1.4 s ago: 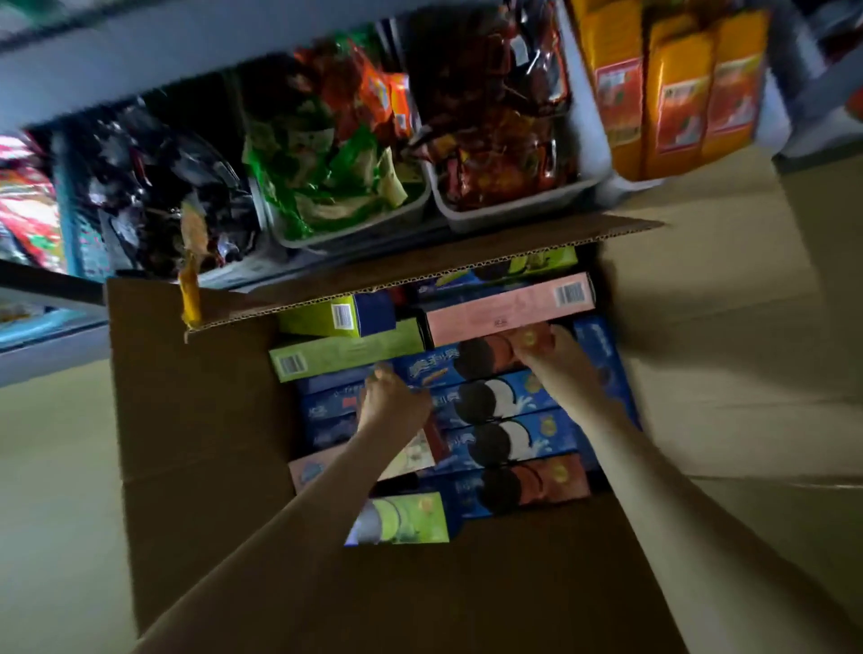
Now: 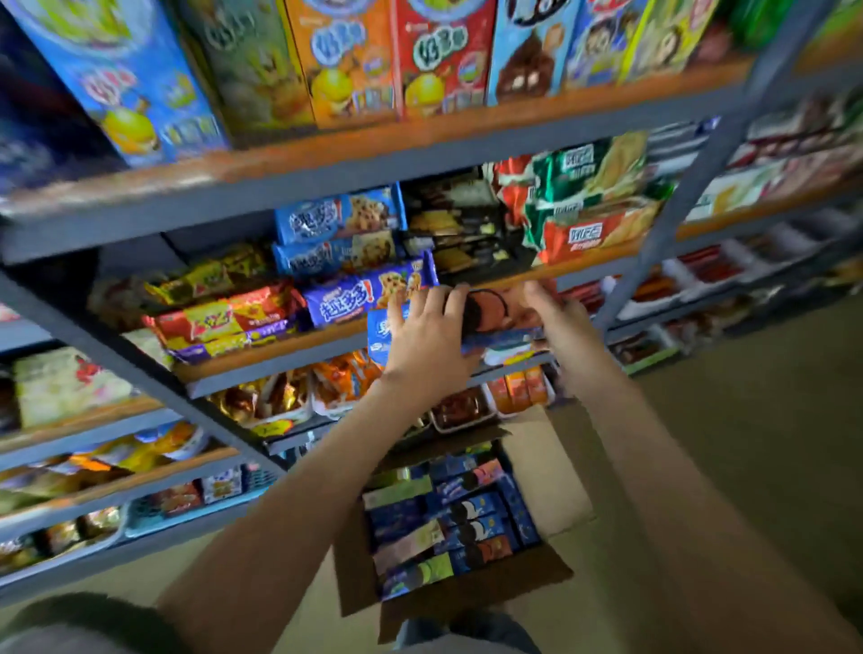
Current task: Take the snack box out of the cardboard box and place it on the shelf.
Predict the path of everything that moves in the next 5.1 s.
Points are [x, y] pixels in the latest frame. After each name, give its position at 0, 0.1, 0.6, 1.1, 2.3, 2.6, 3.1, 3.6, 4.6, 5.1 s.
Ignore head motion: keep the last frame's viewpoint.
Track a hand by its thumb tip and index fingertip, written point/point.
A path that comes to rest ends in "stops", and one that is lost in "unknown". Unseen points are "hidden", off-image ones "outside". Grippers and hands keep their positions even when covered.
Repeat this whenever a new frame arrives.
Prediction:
blue and brown chocolate Oreo box: [462, 317] [462, 283] outside outside outside outside outside hidden hidden hidden
left hand: [491, 343]/[463, 279] [491, 307]/[465, 234] [461, 83]/outside unknown
right hand: [532, 279]/[534, 292] [545, 236]/[546, 245] outside outside outside outside outside [419, 255]/[411, 253] [500, 540]/[511, 534] [486, 537]/[488, 530]

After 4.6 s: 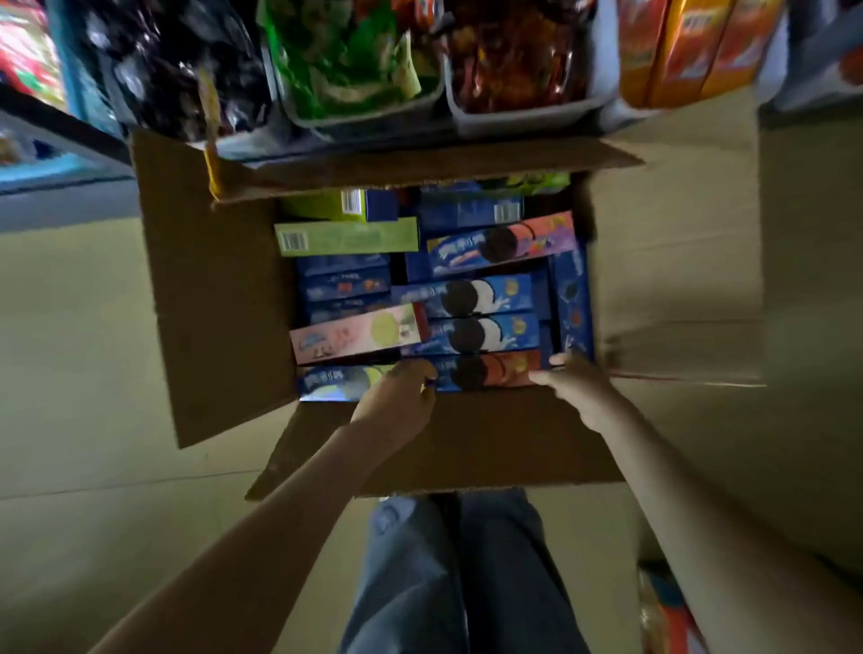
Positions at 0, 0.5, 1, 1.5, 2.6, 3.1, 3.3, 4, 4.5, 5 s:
blue and brown chocolate Oreo box: [472, 371] [477, 373] [737, 318] hidden hidden hidden hidden hidden hidden hidden
left hand: [429, 382]/[436, 372] [462, 377]/[461, 373] [689, 444]/[696, 172] unknown
right hand: [525, 373]/[548, 360] [499, 360]/[507, 349] outside unknown

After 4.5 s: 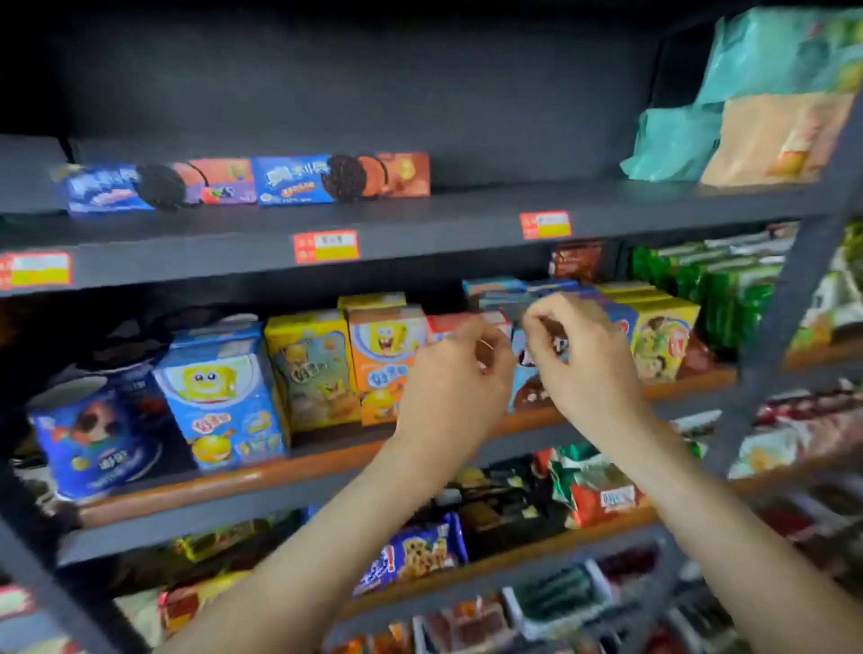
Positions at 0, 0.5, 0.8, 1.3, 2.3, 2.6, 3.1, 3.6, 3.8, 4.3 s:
blue and brown chocolate Oreo box: outside outside outside outside outside outside [477, 513] [388, 251] [385, 191] [341, 175]
left hand: [503, 337]/[507, 345] outside outside outside outside outside [469, 554]/[462, 481] [386, 286]/[349, 186] [367, 187]/[278, 84] [231, 121]/[230, 156]
right hand: [532, 319]/[528, 321] outside outside outside outside outside [537, 501]/[514, 475] [528, 255]/[507, 208] [505, 171]/[495, 132] [427, 151]/[412, 145]

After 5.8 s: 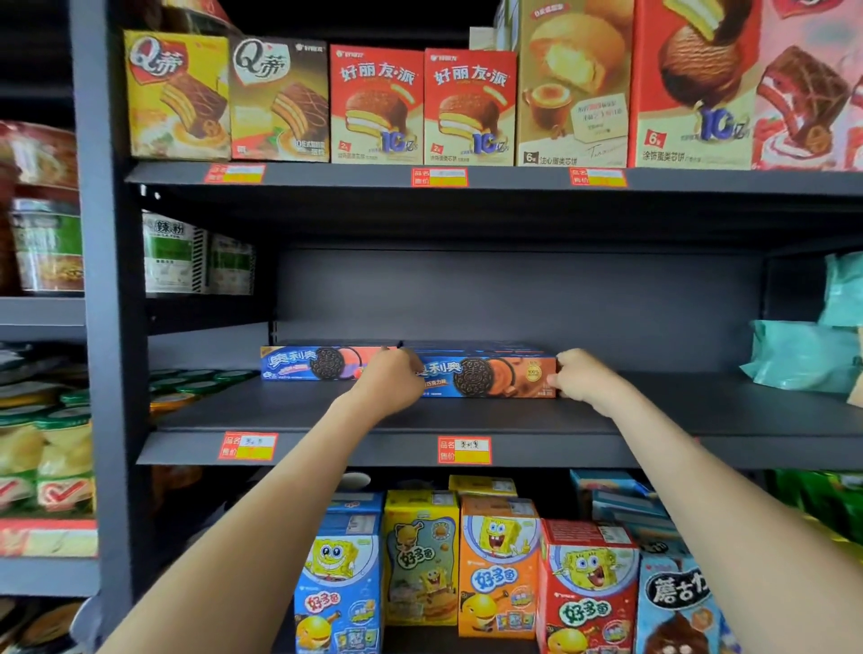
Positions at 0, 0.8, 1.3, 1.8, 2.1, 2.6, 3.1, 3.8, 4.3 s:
left hand: [411, 374]/[415, 371] [523, 436]/[528, 431] outside unknown
right hand: [552, 381]/[550, 386] [550, 436]/[546, 429] outside outside outside outside outside outside outside/[548, 618]

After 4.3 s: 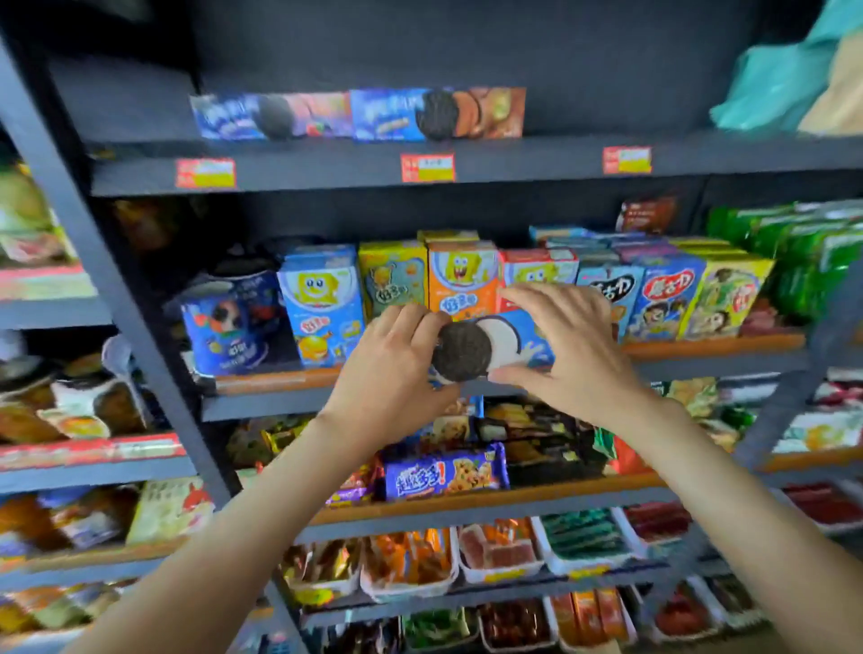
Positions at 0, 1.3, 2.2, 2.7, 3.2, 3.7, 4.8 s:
blue original Oreo box: [465, 348] outside [422, 67] [434, 67] stops
left hand: [458, 375]/[438, 326] [366, 72]/[407, 35] [405, 73]/[420, 80] [412, 74]/[435, 78] [414, 66]/[428, 63] [428, 22]/[428, 36] [513, 548]/[511, 543]
right hand: [488, 369]/[499, 292] outside/[529, 4] [503, 67]/[480, 48] [509, 70]/[487, 48] [497, 57]/[488, 74] [497, 27]/[476, 33] [529, 543]/[527, 546]

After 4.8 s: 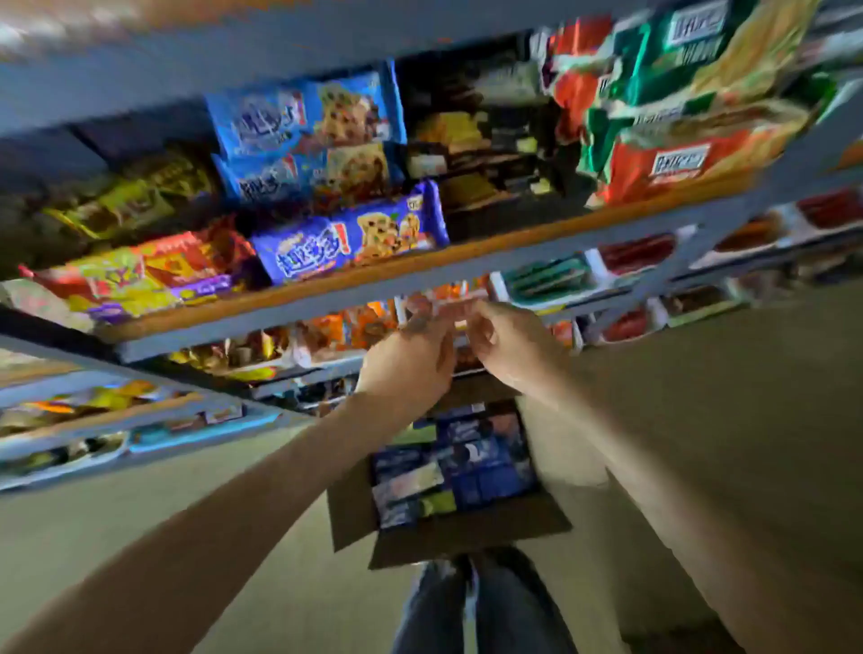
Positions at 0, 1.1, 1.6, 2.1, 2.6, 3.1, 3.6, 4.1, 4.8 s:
blue original Oreo box: [462, 454] [463, 461] [509, 460] [522, 334] hidden hidden hidden hidden hidden
left hand: [449, 335]/[449, 326] [453, 464]/[452, 465] [498, 475]/[498, 429] [544, 364]/[528, 279] unknown
right hand: [473, 322]/[471, 325] [480, 468]/[472, 447] [527, 467]/[517, 434] [550, 354]/[563, 312] unknown

